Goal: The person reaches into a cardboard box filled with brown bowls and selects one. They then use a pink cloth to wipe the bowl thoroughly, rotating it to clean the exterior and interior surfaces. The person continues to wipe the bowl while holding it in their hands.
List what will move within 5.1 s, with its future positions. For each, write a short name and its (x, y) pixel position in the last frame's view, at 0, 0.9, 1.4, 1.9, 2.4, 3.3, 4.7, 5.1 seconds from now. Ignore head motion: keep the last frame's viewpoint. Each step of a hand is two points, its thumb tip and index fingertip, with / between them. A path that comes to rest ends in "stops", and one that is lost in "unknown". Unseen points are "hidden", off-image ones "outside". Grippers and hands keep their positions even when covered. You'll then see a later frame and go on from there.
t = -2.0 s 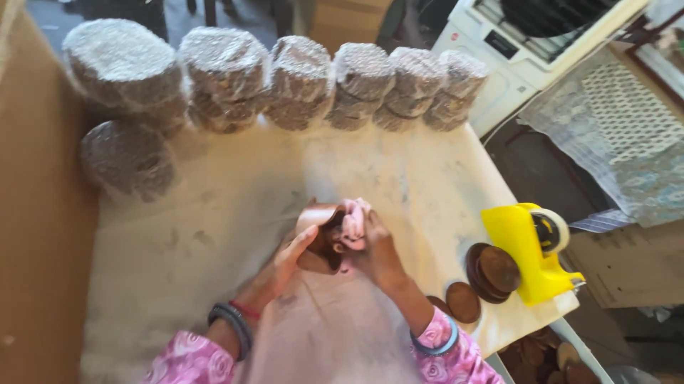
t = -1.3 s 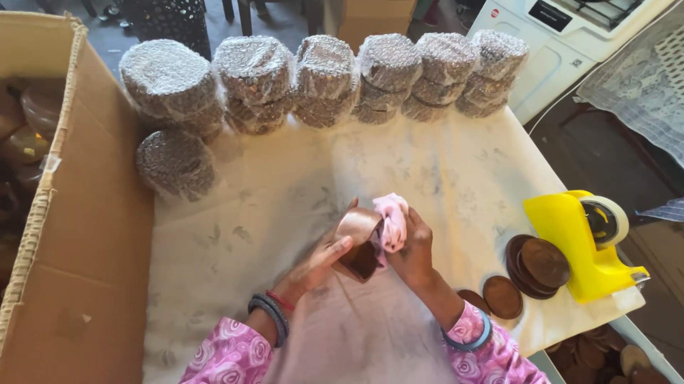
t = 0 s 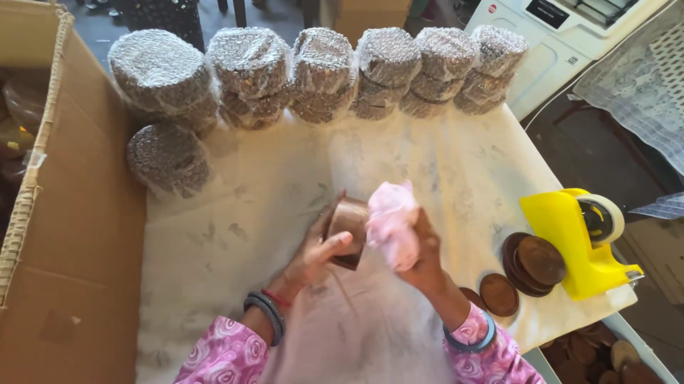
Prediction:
brown wooden bowl: (347, 231) (358, 235) (361, 243) (356, 248) (357, 238) (338, 217) (349, 229) (348, 234)
pink cloth: (392, 224) (400, 218) (386, 212) (385, 221) (396, 208) (384, 214) (382, 235) (389, 211)
left hand: (348, 234)/(344, 192) (354, 239)/(361, 201) (364, 257)/(365, 200) (358, 244)/(369, 210) (354, 240)/(357, 198) (321, 214)/(333, 189) (344, 227)/(349, 193) (338, 225)/(356, 199)
right hand: (382, 240)/(382, 225) (390, 221)/(391, 211) (380, 225)/(379, 208) (382, 234)/(382, 213) (385, 214)/(386, 201) (374, 223)/(374, 218) (368, 249)/(368, 233) (378, 223)/(380, 215)

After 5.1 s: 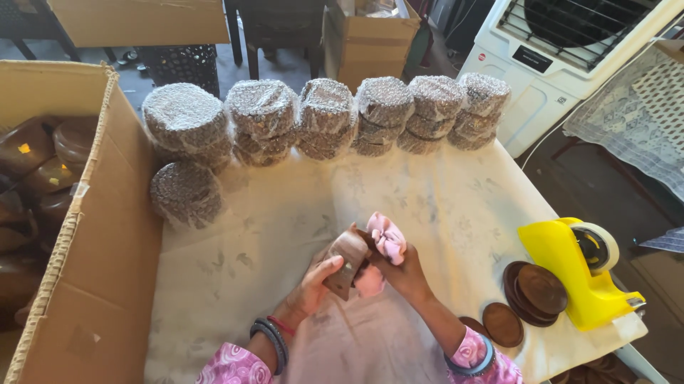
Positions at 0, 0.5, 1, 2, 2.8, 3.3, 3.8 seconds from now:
pink cloth: (385, 240) (382, 259) (383, 239) (364, 252) (360, 266) (360, 269) (381, 255)
left hand: (336, 253)/(352, 230) (361, 274)/(355, 241) (336, 261)/(339, 237) (324, 257)/(328, 223) (326, 257)/(336, 225) (346, 269)/(344, 227) (366, 277)/(347, 216)
right hand: (375, 252)/(376, 244) (379, 262)/(378, 246) (377, 249)/(383, 238) (354, 274)/(369, 227) (366, 281)/(363, 249) (345, 294)/(345, 254) (376, 253)/(365, 243)

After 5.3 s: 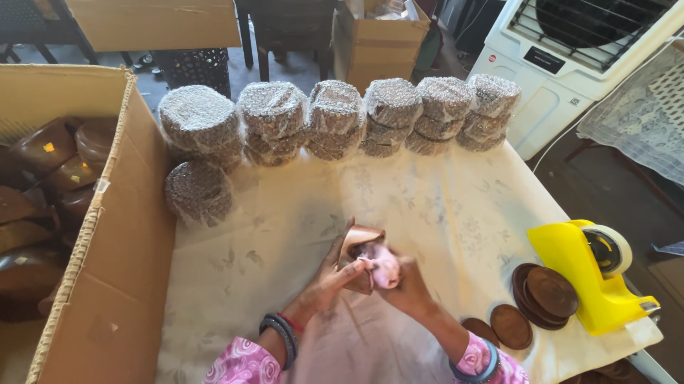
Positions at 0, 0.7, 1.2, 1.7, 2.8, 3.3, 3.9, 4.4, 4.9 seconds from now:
brown wooden bowl: (359, 256) (362, 275) (363, 271) (360, 261) (373, 264) (353, 260) (369, 255) (372, 255) (357, 242)
pink cloth: (381, 266) (390, 258) (390, 263) (374, 256) (401, 250) (376, 264) (400, 229) (399, 230) (387, 244)
left hand: (361, 262)/(355, 220) (375, 288)/(373, 231) (369, 284)/(367, 227) (364, 263)/(355, 222) (374, 268)/(366, 251) (352, 243)/(347, 258) (368, 252)/(364, 252) (369, 257)/(370, 251) (373, 278)/(376, 261)
right hand: (377, 276)/(372, 259) (383, 265)/(381, 243) (386, 270)/(387, 255) (373, 271)/(370, 255) (383, 263)/(381, 249) (362, 282)/(367, 263) (388, 242)/(396, 223) (385, 244)/(393, 224) (382, 280)/(389, 243)

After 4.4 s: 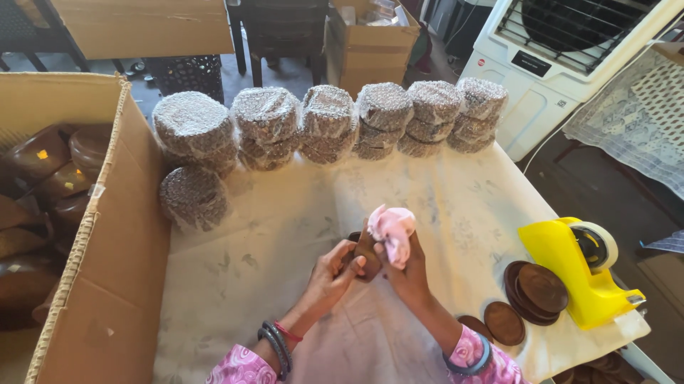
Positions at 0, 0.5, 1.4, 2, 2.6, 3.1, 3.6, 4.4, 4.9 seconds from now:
brown wooden bowl: (366, 256) (351, 244) (352, 245) (369, 250) (357, 240) (349, 242) (359, 242) (374, 260) (345, 244)
pink cloth: (392, 231) (380, 245) (379, 249) (400, 236) (366, 259) (366, 258) (383, 247) (394, 233) (379, 237)
left hand: (363, 258)/(363, 252) (367, 278)/(369, 262) (371, 289)/(368, 283) (368, 287)/(373, 278) (367, 288)/(369, 263) (364, 290)/(365, 278) (371, 287)/(368, 279) (378, 296)/(379, 286) (364, 276)/(368, 265)
right hand: (379, 245)/(386, 225) (375, 280)/(382, 244) (366, 273)/(369, 263) (399, 239)/(388, 236) (364, 282)/(357, 274) (363, 275)/(357, 269) (380, 266)/(376, 255) (390, 245)/(390, 230) (373, 257)/(374, 256)

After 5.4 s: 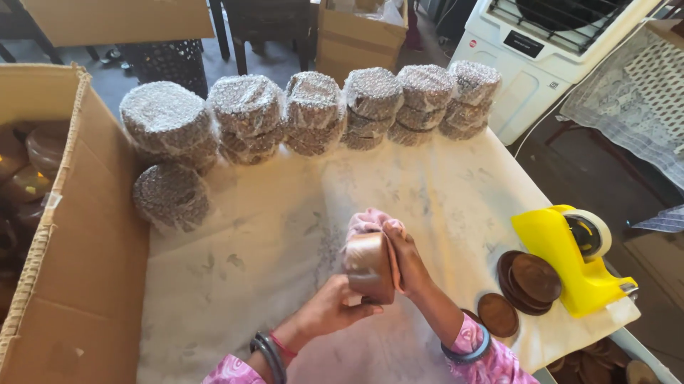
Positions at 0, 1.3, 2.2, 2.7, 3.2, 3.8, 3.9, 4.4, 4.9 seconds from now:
brown wooden bowl: (369, 267) (338, 265) (344, 269) (347, 257) (339, 253) (336, 251) (337, 254) (347, 260) (348, 258)
pink cloth: (370, 224) (352, 245) (365, 251) (372, 257) (362, 254) (341, 267) (342, 268) (352, 262) (360, 247)
left hand: (381, 315)/(387, 298) (328, 245)/(346, 230) (333, 262)/(344, 230) (340, 267)/(345, 231) (331, 249)/(344, 225) (321, 245)/(351, 257) (324, 244)/(349, 238) (341, 270)/(331, 222) (336, 266)/(327, 217)
right hand: (392, 223)/(373, 212) (364, 269)/(358, 252) (355, 274)/(357, 251) (354, 271)/(355, 252) (356, 270)/(367, 248) (350, 273)/(349, 237) (352, 276)/(348, 240) (357, 269)/(355, 241) (363, 270)/(360, 237)

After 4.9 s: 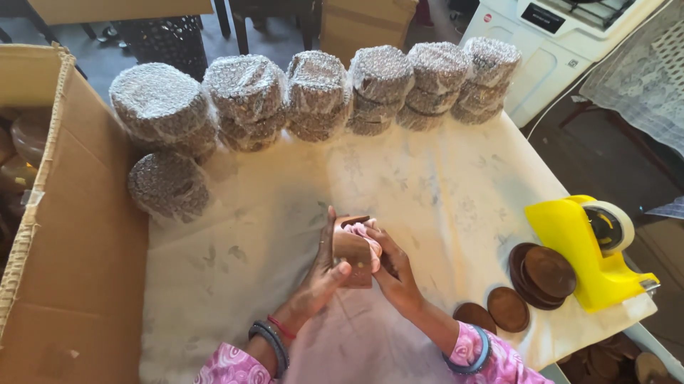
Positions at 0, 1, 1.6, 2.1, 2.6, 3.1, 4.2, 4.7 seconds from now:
brown wooden bowl: (353, 254) (355, 255) (352, 260) (344, 265) (352, 275) (349, 271) (342, 254) (342, 260)
pink cloth: (364, 241) (366, 260) (364, 248) (363, 256) (374, 236) (377, 234) (367, 254) (356, 278)
left hand: (341, 263)/(331, 209) (346, 266)/(332, 215) (350, 270)/(334, 213) (332, 243)/(346, 220) (350, 266)/(361, 227) (346, 262)/(353, 224) (342, 257)/(325, 206) (333, 252)/(342, 210)
right hand: (368, 265)/(365, 231) (369, 273)/(366, 237) (359, 271)/(355, 242) (356, 280)/(357, 273) (367, 267)/(360, 232) (372, 257)/(366, 223) (369, 266)/(365, 232) (354, 293)/(356, 285)

